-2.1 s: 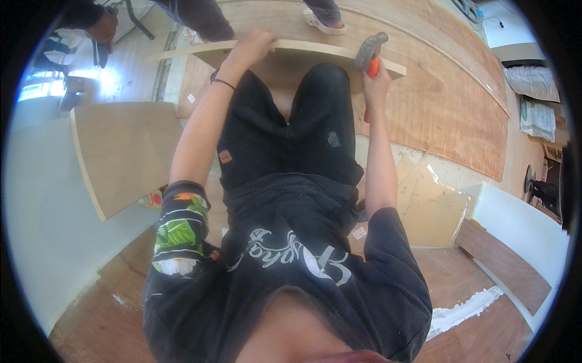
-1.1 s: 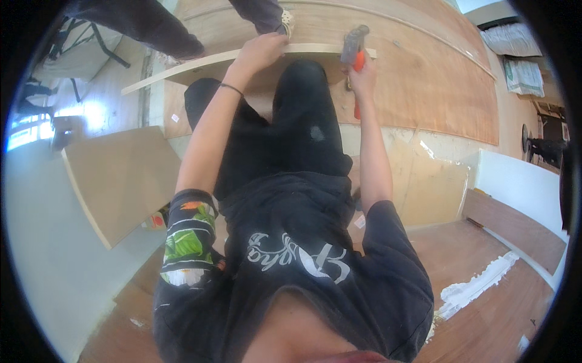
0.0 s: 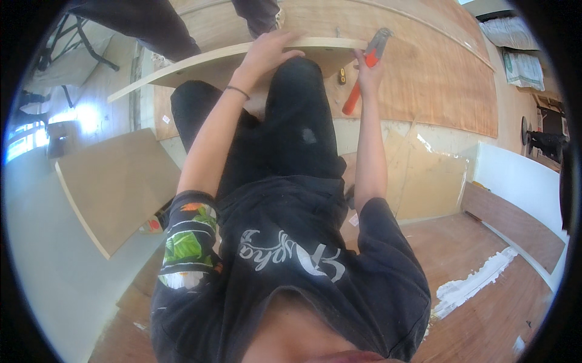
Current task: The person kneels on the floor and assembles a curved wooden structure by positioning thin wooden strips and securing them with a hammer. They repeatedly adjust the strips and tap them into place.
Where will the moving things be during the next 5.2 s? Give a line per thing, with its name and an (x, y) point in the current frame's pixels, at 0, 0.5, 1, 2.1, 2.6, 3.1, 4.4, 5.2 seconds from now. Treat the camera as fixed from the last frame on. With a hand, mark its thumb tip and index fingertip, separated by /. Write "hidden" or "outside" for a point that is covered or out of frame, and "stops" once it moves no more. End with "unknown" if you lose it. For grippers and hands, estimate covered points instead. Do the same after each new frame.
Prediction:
claw hammer with orange handle: (369, 62) (369, 61) (369, 61) (375, 63) (374, 61) (375, 60) (381, 78) (386, 77)
thin wooden strip: (232, 51) (233, 49) (238, 48) (243, 48) (243, 47) (239, 48) (246, 49) (235, 50)
left hand: (301, 49)/(301, 35) (313, 47)/(315, 40) (312, 46)/(312, 36) (356, 50)/(361, 44) (358, 49)/(362, 44) (352, 49)/(356, 33) (342, 52)/(334, 38) (345, 51)/(335, 40)
right hand: (356, 49)/(364, 43) (356, 49)/(363, 45) (357, 47)/(362, 42) (363, 52)/(367, 56) (359, 51)/(365, 55) (361, 50)/(366, 53) (374, 54)/(377, 65) (375, 53)/(377, 64)

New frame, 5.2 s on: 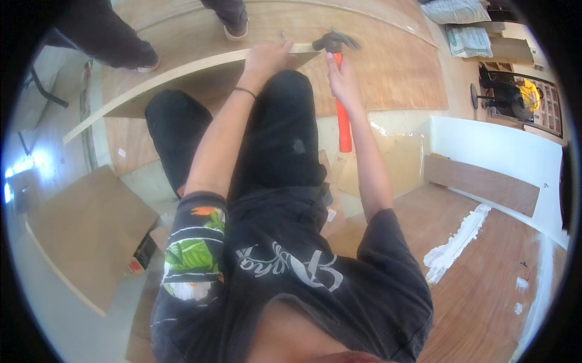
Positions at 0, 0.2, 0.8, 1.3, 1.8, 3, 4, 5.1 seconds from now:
claw hammer with orange handle: (339, 76) (339, 75) (334, 76) (334, 72) (330, 71) (319, 70) (302, 67) (285, 79)
wooden board: (214, 83) (213, 83) (214, 83) (204, 82) (203, 84) (199, 87) (207, 87) (221, 101)
thin wooden strip: (186, 69) (185, 69) (182, 71) (177, 71) (178, 69) (178, 72) (166, 76) (172, 103)
left hand: (296, 56)/(285, 46) (296, 56)/(286, 46) (296, 55)/(285, 46) (272, 57)/(263, 44) (274, 55)/(264, 44) (248, 63)/(242, 47) (200, 63)/(199, 57) (170, 112)/(168, 98)
right hand: (327, 54)/(329, 64) (327, 56)/(329, 66) (320, 56)/(323, 63) (318, 55)/(321, 63) (316, 53)/(318, 60) (299, 54)/(302, 56) (282, 56)/(287, 48) (266, 71)/(271, 71)

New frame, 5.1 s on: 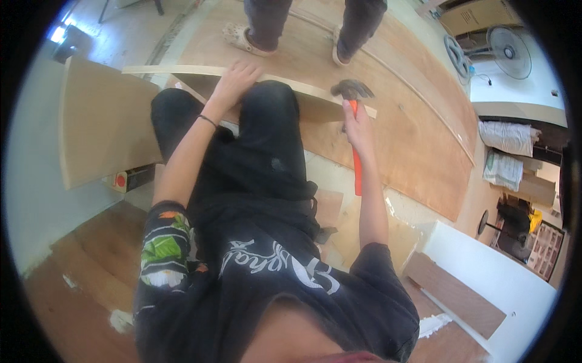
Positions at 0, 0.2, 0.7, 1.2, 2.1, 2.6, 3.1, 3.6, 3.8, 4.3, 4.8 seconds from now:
claw hammer with orange handle: (354, 118) (363, 125) (356, 125) (349, 124) (334, 113) (328, 106) (312, 102) (305, 94) (299, 92) (301, 84) (290, 84)
wooden board: (296, 103) (295, 101) (293, 99) (284, 89) (274, 87) (268, 86) (265, 85) (269, 83) (263, 83) (256, 80) (252, 80)
thin wooden strip: (259, 76) (266, 77) (266, 77) (261, 74) (254, 71) (253, 69) (253, 70) (256, 68) (254, 68) (245, 62) (242, 64)
left hand: (253, 82)/(258, 70) (262, 84)/(266, 65) (266, 82)/(270, 58) (264, 83)/(258, 56) (257, 77)/(254, 58) (255, 74)/(251, 63) (255, 74)/(251, 63) (256, 74)/(254, 62) (252, 70)/(249, 57) (197, 55)/(187, 62) (196, 57)/(194, 63)
right hand: (346, 103)/(347, 106) (353, 105)/(355, 106) (346, 106)/(348, 114) (339, 105)/(341, 109) (321, 96)/(330, 97) (312, 91)/(321, 96) (296, 85)/(308, 92) (285, 80)/(298, 80) (278, 79)/(293, 76) (282, 72)/(296, 78) (270, 74)/(284, 75)

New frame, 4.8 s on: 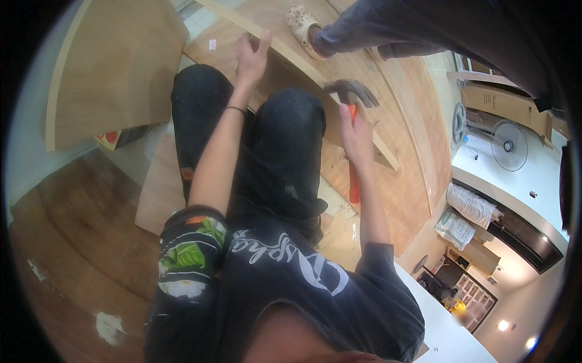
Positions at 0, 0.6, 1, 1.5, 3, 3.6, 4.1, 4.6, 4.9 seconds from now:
claw hammer with orange handle: (352, 122) (344, 112) (340, 105) (337, 94) (312, 66) (304, 51) (301, 56) (343, 158) (344, 175)
wooden board: (307, 88) (302, 84) (304, 84) (303, 80) (292, 75) (289, 70) (289, 70) (308, 94) (318, 96)
thin wooden strip: (306, 67) (302, 64) (301, 63) (297, 56) (291, 51) (284, 44) (285, 46) (309, 76) (311, 77)
left hand: (268, 35)/(254, 35) (268, 35)/(255, 35) (270, 36)/(256, 34) (273, 34)/(261, 33) (249, 33)/(259, 33) (253, 37)/(261, 36) (256, 44)/(258, 37) (262, 29)/(253, 24) (257, 27)/(252, 22)
right hand: (343, 105)/(346, 107) (333, 95)/(339, 95) (328, 87)/(333, 85) (324, 79)/(327, 78) (297, 46)/(303, 47) (283, 34)/(294, 35) (281, 36)/(296, 30) (337, 141)/(344, 134) (341, 162)/(342, 157)

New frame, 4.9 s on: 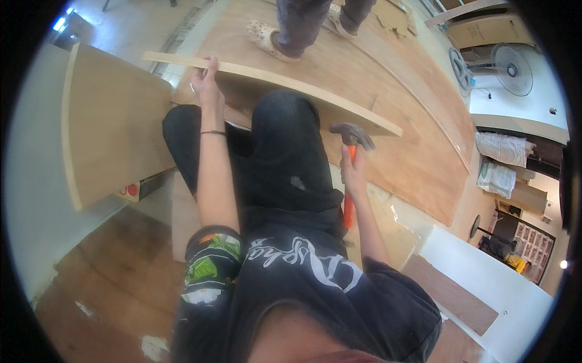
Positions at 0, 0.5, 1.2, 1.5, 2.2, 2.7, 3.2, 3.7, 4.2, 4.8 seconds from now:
claw hammer with orange handle: (352, 160) (370, 166) (418, 164) (418, 163) (411, 166) (384, 143) (211, 75) (207, 72) (206, 75) (219, 80)
wooden board: (296, 94) (309, 112) (316, 118) (315, 117) (319, 114) (316, 113) (281, 95) (282, 92) (287, 95) (293, 104)
thin wooden strip: (282, 80) (291, 86) (287, 92) (284, 92) (285, 90) (277, 80) (252, 72) (249, 69) (247, 69) (254, 72)
left hand: (214, 59)/(209, 56) (211, 58)/(184, 62) (249, 65)/(234, 71) (246, 64)/(231, 71) (245, 61)/(233, 57) (196, 66)/(209, 61) (185, 71)/(206, 55) (187, 71)/(203, 57) stops
right hand: (344, 148)/(345, 143) (356, 153)/(356, 148) (407, 143)/(405, 142) (405, 143)/(404, 142) (400, 150)/(401, 146) (384, 121)/(381, 121) (230, 57)/(239, 58) (224, 55)/(236, 56) (222, 56)/(232, 54) (237, 63)/(247, 65)

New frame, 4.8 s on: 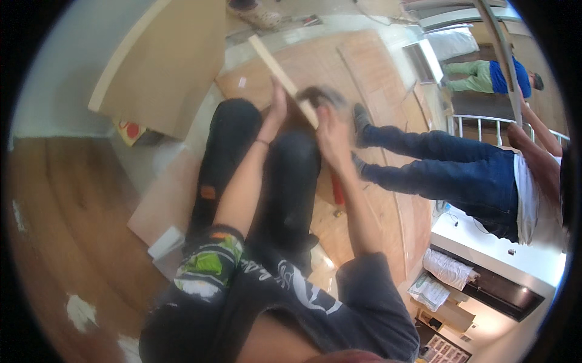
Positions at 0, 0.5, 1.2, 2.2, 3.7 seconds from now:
claw hammer with orange handle: (327, 125) (334, 127) (302, 288) (294, 276) (309, 281)
wooden board: (323, 163) (319, 166) (308, 167) (310, 164) (325, 178)
thin wooden strip: (312, 118) (317, 134) (307, 134) (312, 141) (327, 155)
left hand: (271, 77)/(280, 73) (278, 82)/(280, 82) (274, 69)/(270, 69) (273, 81)/(268, 78) (280, 89)/(278, 66)
right hand: (320, 109)/(320, 113) (319, 123)/(318, 124) (298, 273)/(297, 276) (282, 269)/(288, 273) (366, 220)/(373, 216)

